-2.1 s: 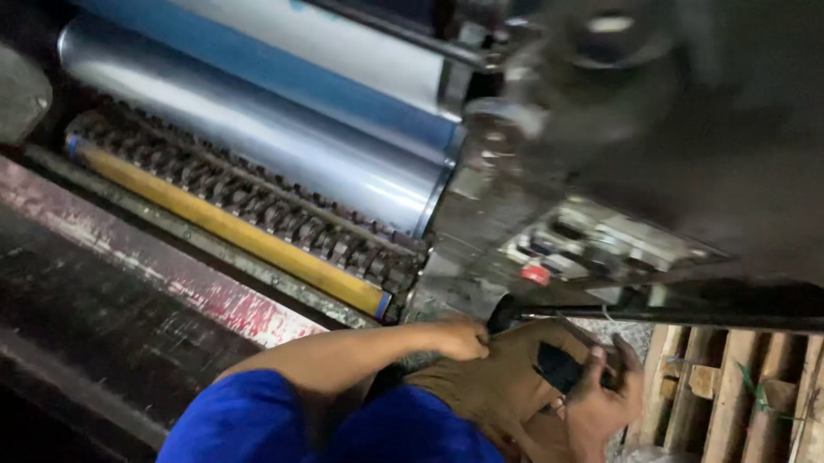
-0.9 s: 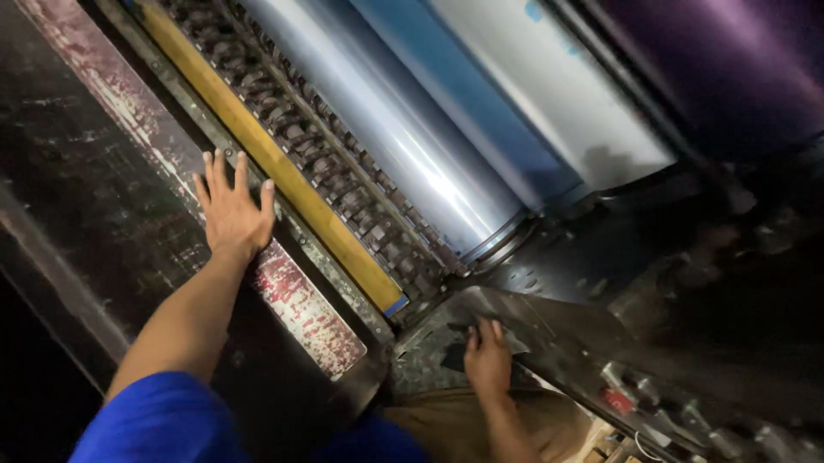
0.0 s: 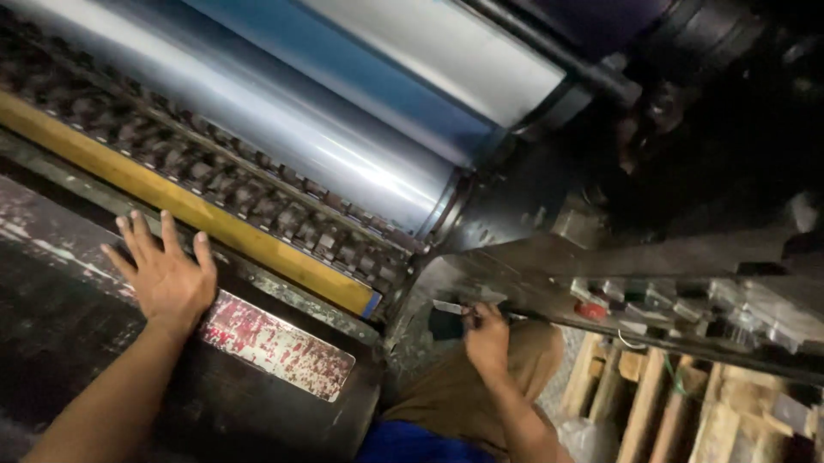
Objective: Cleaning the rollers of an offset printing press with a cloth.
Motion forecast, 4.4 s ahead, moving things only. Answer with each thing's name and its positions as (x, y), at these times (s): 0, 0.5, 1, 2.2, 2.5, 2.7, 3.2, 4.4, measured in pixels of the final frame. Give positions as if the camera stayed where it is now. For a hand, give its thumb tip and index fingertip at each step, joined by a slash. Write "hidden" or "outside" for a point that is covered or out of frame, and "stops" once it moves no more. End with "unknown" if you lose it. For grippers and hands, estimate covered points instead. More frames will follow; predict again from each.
small metal scraper blade: (453, 309) (486, 339) (431, 297) (430, 225) (426, 230) (426, 228) (428, 227) (440, 247)
left hand: (200, 235)/(160, 211) (218, 236)/(190, 209) (179, 201)/(147, 194) (229, 192)/(209, 203) (226, 192)/(210, 201) (227, 193)/(209, 204) (225, 194)/(211, 205) (217, 199)/(208, 206)
right hand: (470, 314)/(469, 308) (489, 353)/(481, 329) (452, 306)/(443, 304) (429, 245)/(425, 233) (426, 249)/(421, 234) (427, 247)/(421, 233) (429, 250)/(424, 230) (435, 251)/(442, 261)

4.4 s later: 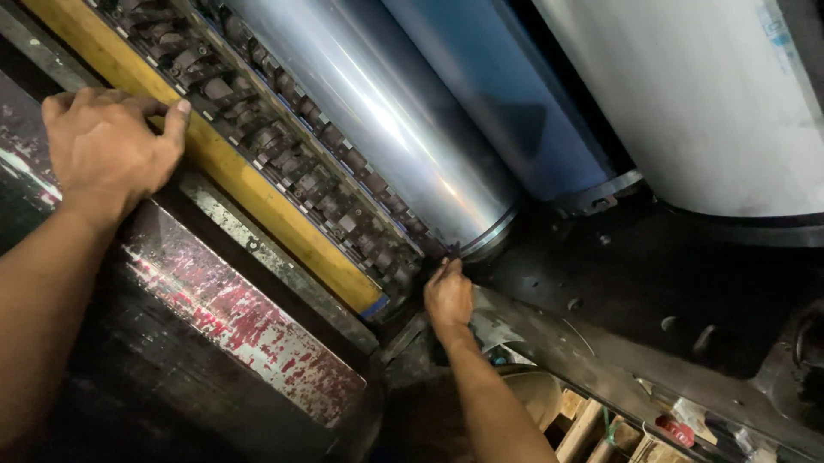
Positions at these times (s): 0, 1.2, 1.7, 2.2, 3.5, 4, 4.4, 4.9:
small metal scraper blade: (452, 255) (451, 259) (454, 258) (457, 252) (445, 255) (430, 228) stops
left hand: (171, 120)/(151, 122) (171, 126)/(145, 123) (176, 122)/(143, 119) (173, 122)/(143, 120) (173, 123)/(142, 122) (184, 128)/(154, 133) (185, 129)/(155, 139) (184, 132)/(154, 130)
right hand: (446, 259)/(449, 271) (448, 255)/(443, 265) (448, 255)/(445, 266) (448, 254)/(446, 264) (441, 264)/(448, 266) (424, 247)/(417, 229) (431, 258)/(422, 232) (428, 253)/(421, 237)

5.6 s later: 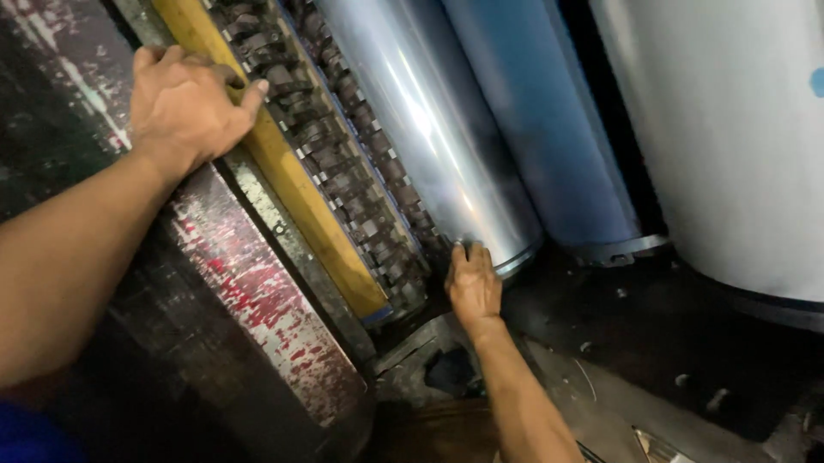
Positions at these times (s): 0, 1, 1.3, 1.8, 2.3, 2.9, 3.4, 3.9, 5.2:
small metal scraper blade: (465, 244) (458, 252) (471, 259) (504, 267) (500, 266) (477, 255) (467, 256) (476, 260) (468, 256)
right hand: (455, 263)/(457, 248) (460, 246)/(463, 250) (473, 257)/(476, 254) (500, 272)/(494, 268) (508, 272)/(500, 267) (473, 261)/(482, 264) (464, 263)/(473, 263) (467, 258)/(478, 258) (467, 259)/(479, 255)

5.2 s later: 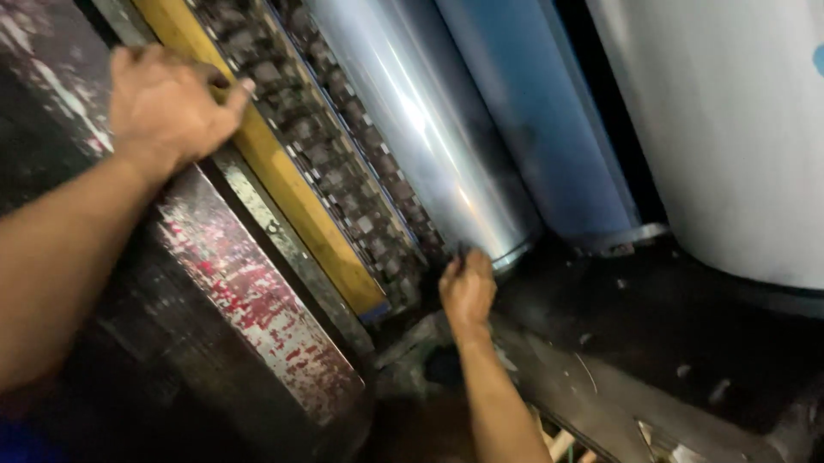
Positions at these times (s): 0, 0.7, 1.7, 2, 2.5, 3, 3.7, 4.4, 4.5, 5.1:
small metal scraper blade: (461, 256) (458, 243) (456, 248) (452, 246) (458, 243) (450, 235) (455, 239) (449, 208) (442, 209) (434, 208)
left hand: (244, 87)/(204, 88) (255, 88)/(215, 85) (248, 88)/(208, 81) (249, 90)/(212, 84) (247, 90)/(209, 89) (251, 89)/(214, 86) (247, 88)/(215, 81) (249, 82)/(203, 74) (251, 81)/(201, 69) (209, 21)/(181, 28)
right hand: (460, 259)/(473, 255) (458, 253)/(467, 250) (453, 250)/(461, 251) (449, 250)/(457, 246) (449, 245)/(461, 249) (444, 233)/(456, 235) (446, 239)/(457, 241) (443, 222)/(455, 221) (440, 209)/(450, 210) (422, 204)/(433, 207)

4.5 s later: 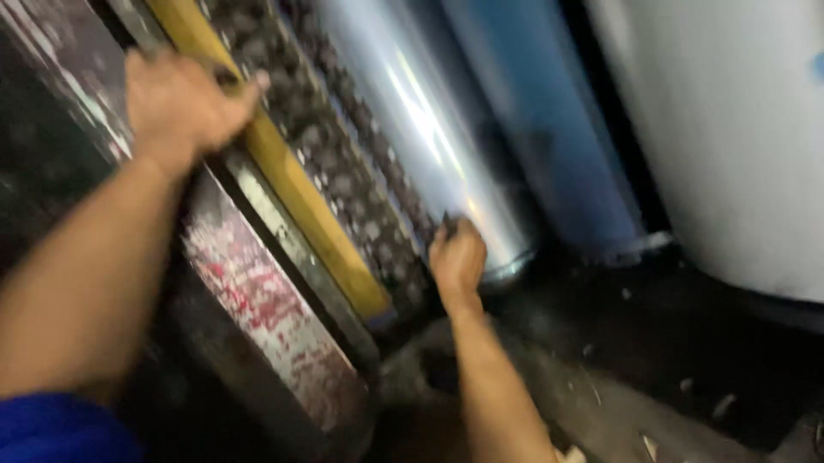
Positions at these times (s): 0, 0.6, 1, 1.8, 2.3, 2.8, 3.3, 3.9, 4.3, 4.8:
small metal scraper blade: (448, 224) (440, 223) (430, 219) (409, 194) (413, 199) (411, 191) (398, 181) (404, 173) (392, 157) (393, 168)
left hand: (273, 99)/(225, 87) (239, 43)/(210, 49) (232, 24)/(224, 49) (237, 25)/(229, 48) (242, 23)/(230, 52) (242, 17)/(231, 50) stops
right hand: (446, 224)/(456, 225) (429, 219)/(439, 222) (423, 222)/(434, 222) (407, 196)/(423, 196) (405, 205)/(416, 201) (405, 192)/(414, 189) (400, 187)/(408, 182) (398, 181)/(408, 177) (391, 162)/(399, 160) (385, 174)/(393, 168)

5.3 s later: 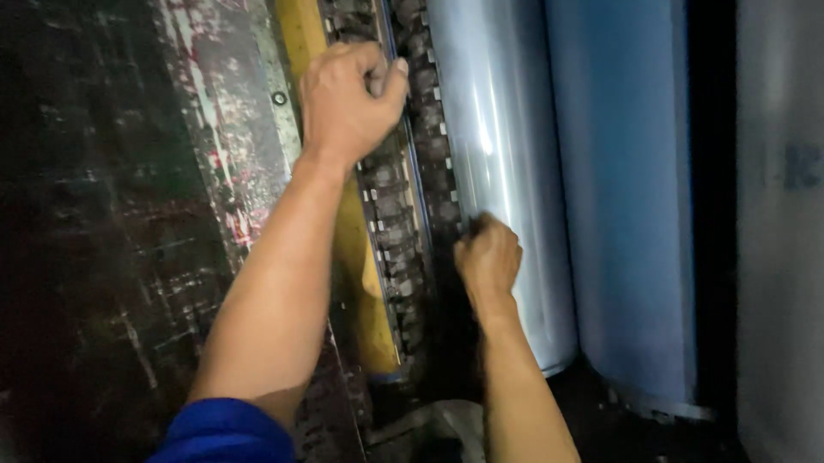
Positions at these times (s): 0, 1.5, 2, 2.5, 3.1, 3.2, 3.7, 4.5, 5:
small metal scraper blade: (472, 228) (477, 218) (473, 214) (465, 206) (466, 199) (469, 208) (461, 186) (503, 140) (471, 143)
right hand: (468, 231)/(472, 224) (468, 221)/(476, 221) (463, 210)/(474, 214) (460, 206)/(470, 208) (461, 204)/(470, 204) (460, 202)/(469, 201) (461, 192)/(473, 183) (502, 142)/(504, 142) (465, 161)/(455, 140)

